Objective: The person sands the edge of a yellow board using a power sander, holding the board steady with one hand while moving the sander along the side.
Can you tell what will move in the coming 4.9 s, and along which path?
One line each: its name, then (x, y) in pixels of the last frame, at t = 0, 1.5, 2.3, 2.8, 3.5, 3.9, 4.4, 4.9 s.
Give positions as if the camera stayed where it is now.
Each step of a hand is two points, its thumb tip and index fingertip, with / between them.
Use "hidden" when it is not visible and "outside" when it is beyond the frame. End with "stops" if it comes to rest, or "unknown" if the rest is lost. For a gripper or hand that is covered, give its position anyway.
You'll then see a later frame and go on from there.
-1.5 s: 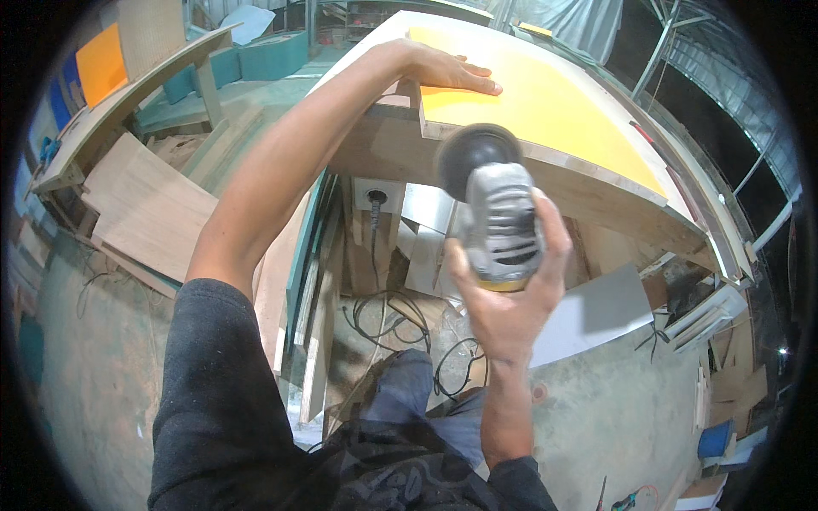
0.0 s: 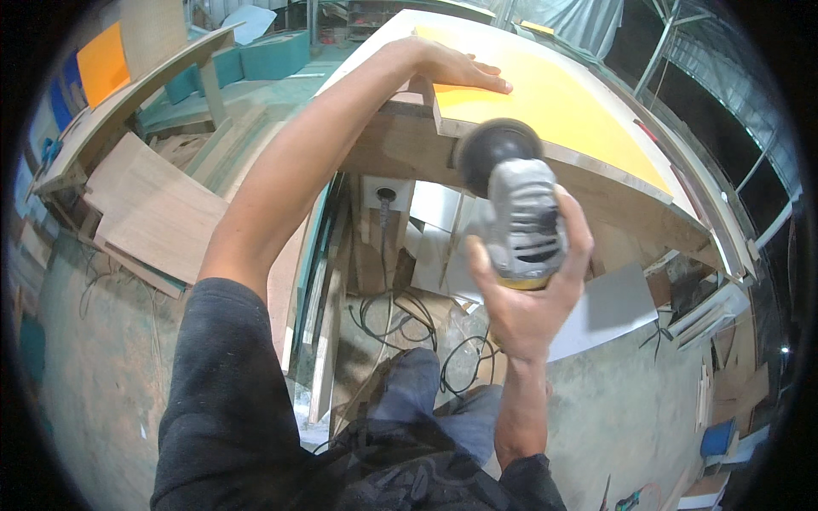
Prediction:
yellow laminated board: (550, 102) (586, 116) (606, 144) (615, 156) (606, 142) (598, 138) (585, 149) (559, 136)
yellow and grey power sander: (521, 217) (617, 370) (596, 427) (590, 432) (543, 448) (555, 433) (616, 397) (543, 351)
left hand: (509, 99)/(495, 71) (511, 132)/(505, 105) (625, 202)/(633, 173) (619, 309)/(641, 296) (555, 144)/(577, 118) (624, 209)/(649, 196) (489, 177)/(520, 147) (467, 170)/(491, 134)
right hand: (473, 247)/(552, 188) (624, 356)/(656, 349) (616, 417)/(631, 417) (607, 423)/(625, 418) (562, 437)/(579, 434) (565, 424)/(589, 416) (601, 404)/(655, 377) (485, 380)/(590, 319)

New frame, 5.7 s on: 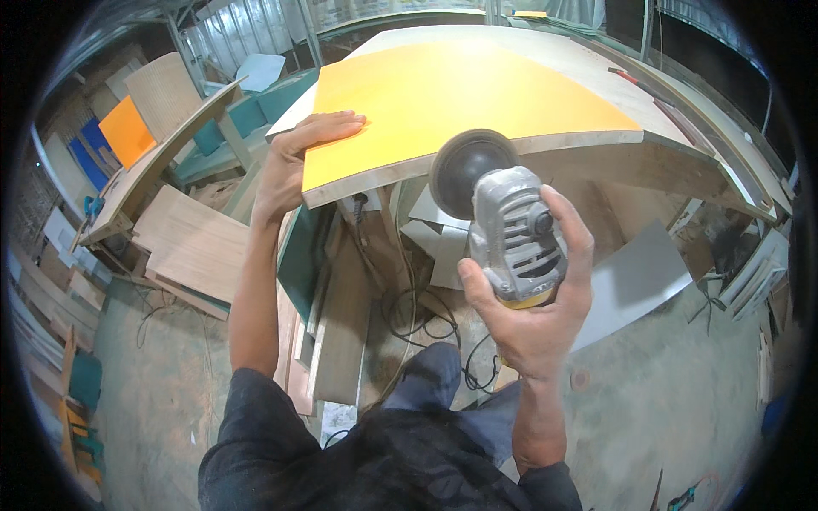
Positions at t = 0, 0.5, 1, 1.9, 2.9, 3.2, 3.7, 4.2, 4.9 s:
yellow laminated board: (447, 97) (463, 103) (470, 101) (470, 96) (492, 138) (501, 134) (429, 88) stops
yellow and grey power sander: (514, 233) (606, 208) (649, 202) (643, 269) (571, 433) (571, 432) (573, 421) (581, 417) (586, 419)
left hand: (352, 161)/(359, 126) (331, 171)/(333, 136) (315, 171)/(318, 146) (323, 167)/(325, 134) (582, 205)/(606, 180) (592, 192)/(604, 173) (661, 157)/(667, 115) (330, 172)/(312, 122) (599, 137)/(594, 132)
right hand: (471, 270)/(544, 190) (574, 233)/(633, 176) (633, 213)/(672, 178) (630, 273)/(668, 243) (583, 419)/(610, 412) (580, 420)/(605, 413) (587, 405)/(614, 393) (602, 401)/(622, 387) (603, 399)/(629, 382)

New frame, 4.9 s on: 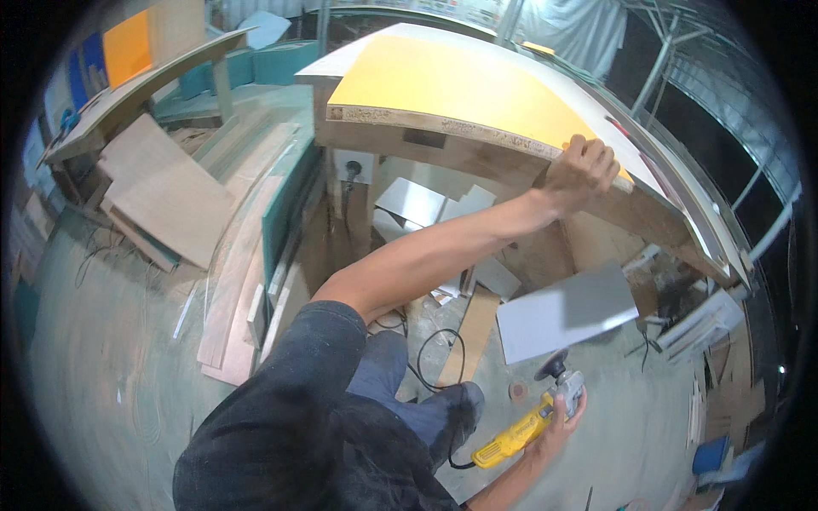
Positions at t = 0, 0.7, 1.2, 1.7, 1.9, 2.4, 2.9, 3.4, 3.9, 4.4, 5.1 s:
yellow laminated board: (467, 87) (490, 96) (496, 99) (492, 101) (496, 101) (494, 103) (478, 100) (479, 101) (477, 108) (476, 108) (477, 99)
yellow and grey power sander: (539, 415) (500, 288) (401, 195) (438, 198) (453, 199) (413, 190) (488, 202) (559, 215) (605, 226) (627, 237) (567, 211)
left hand: (596, 168)/(594, 163) (426, 59)/(409, 50) (437, 71)/(415, 63) (432, 74)/(408, 61) (432, 74)/(409, 59) (430, 74)/(407, 59) (420, 69)/(404, 63) (411, 70)/(393, 61) (401, 68)/(386, 61) (393, 65)/(378, 62) (417, 69)/(395, 65)
right hand: (559, 396)/(580, 387) (467, 301)/(553, 251) (364, 227)/(438, 151) (402, 222)/(478, 160) (410, 226)/(488, 161) (375, 223)/(446, 152) (449, 227)/(524, 172) (524, 229)/(589, 190) (576, 233)/(630, 205) (610, 234)/(648, 217) (532, 232)/(596, 188)

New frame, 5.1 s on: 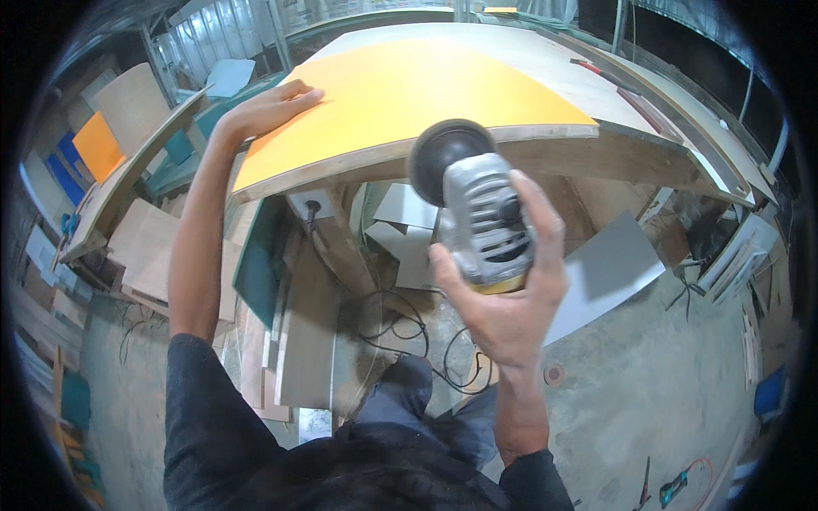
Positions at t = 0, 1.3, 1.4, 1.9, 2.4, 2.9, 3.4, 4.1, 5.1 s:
yellow and grey power sander: (483, 217) (442, 219) (459, 218) (536, 204) (597, 199) (606, 227) (297, 269) (376, 241) (525, 205)
left hand: (321, 95)/(311, 95) (329, 96)/(318, 96) (327, 98)/(315, 96) (315, 100)/(304, 99) (311, 99)/(300, 96) (312, 101)/(302, 98) (342, 93)/(330, 84) (331, 96)/(322, 92) (314, 99)/(304, 96)
right hand: (448, 253)/(516, 174) (410, 255)/(470, 171) (423, 250)/(488, 171) (497, 230)/(562, 163) (571, 208)/(622, 164) (585, 232)/(643, 188) (291, 305)/(299, 233) (353, 279)/(401, 201) (488, 234)/(552, 169)

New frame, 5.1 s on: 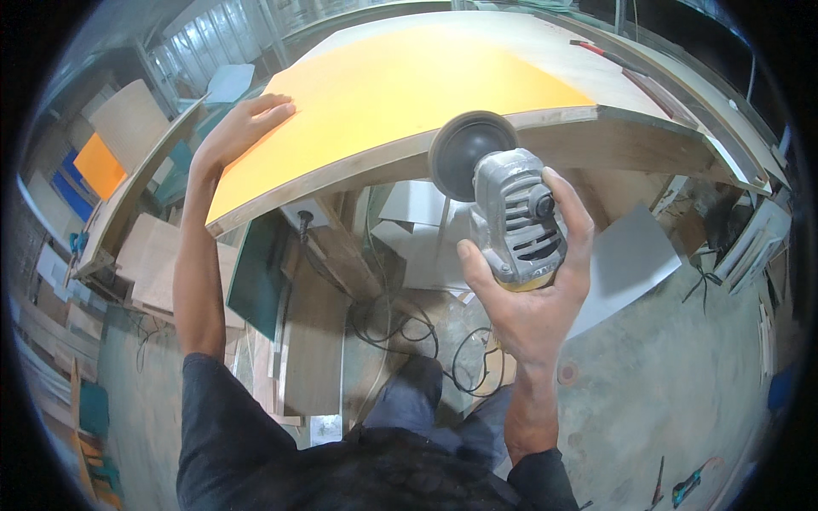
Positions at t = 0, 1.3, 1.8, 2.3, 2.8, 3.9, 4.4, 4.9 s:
yellow and grey power sander: (514, 217) (627, 191) (464, 230) (443, 235) (576, 192) (272, 291) (351, 260) (462, 224)
left hand: (290, 108)/(284, 104) (280, 110)/(277, 107) (290, 107)/(283, 104) (289, 108)/(283, 104) (289, 110)/(280, 106) (309, 102)/(304, 98) (302, 105)/(298, 104) (292, 108)/(287, 105)
right hand: (472, 251)/(545, 172) (610, 197)/(651, 154) (431, 278)/(501, 182) (414, 271)/(474, 179) (545, 216)/(608, 151) (279, 325)/(266, 254) (338, 300)/(366, 215) (426, 266)/(493, 177)

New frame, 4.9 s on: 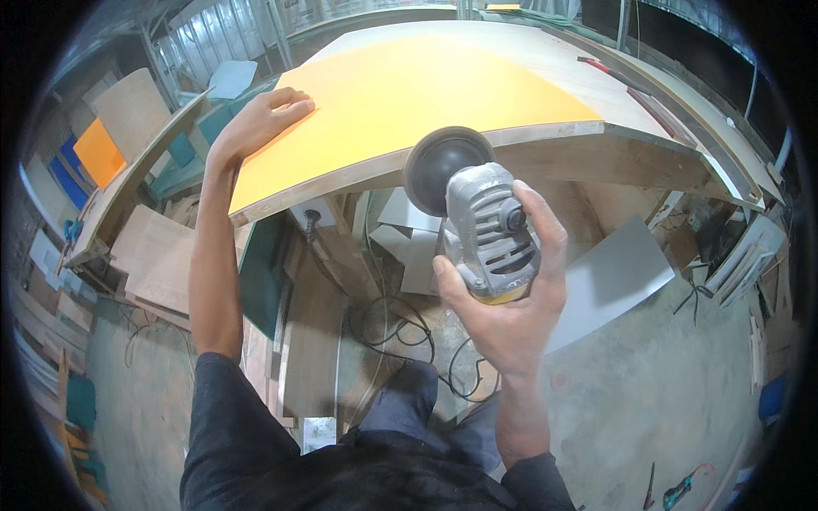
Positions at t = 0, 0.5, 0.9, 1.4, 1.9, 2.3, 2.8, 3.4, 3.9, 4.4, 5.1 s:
yellow and grey power sander: (486, 230) (569, 205) (607, 198) (642, 225) (397, 272) (274, 293) (363, 259) (508, 215) (597, 194) (584, 230) (318, 284)
right hand: (448, 269)/(517, 187) (537, 228)/(599, 167) (581, 210)/(630, 163) (626, 219)/(669, 191) (378, 314)/(429, 229) (286, 330)/(272, 257) (348, 302)/(383, 214) (473, 248)/(539, 170) (571, 205)/(621, 153) (558, 240)/(622, 183) (315, 321)/(333, 250)

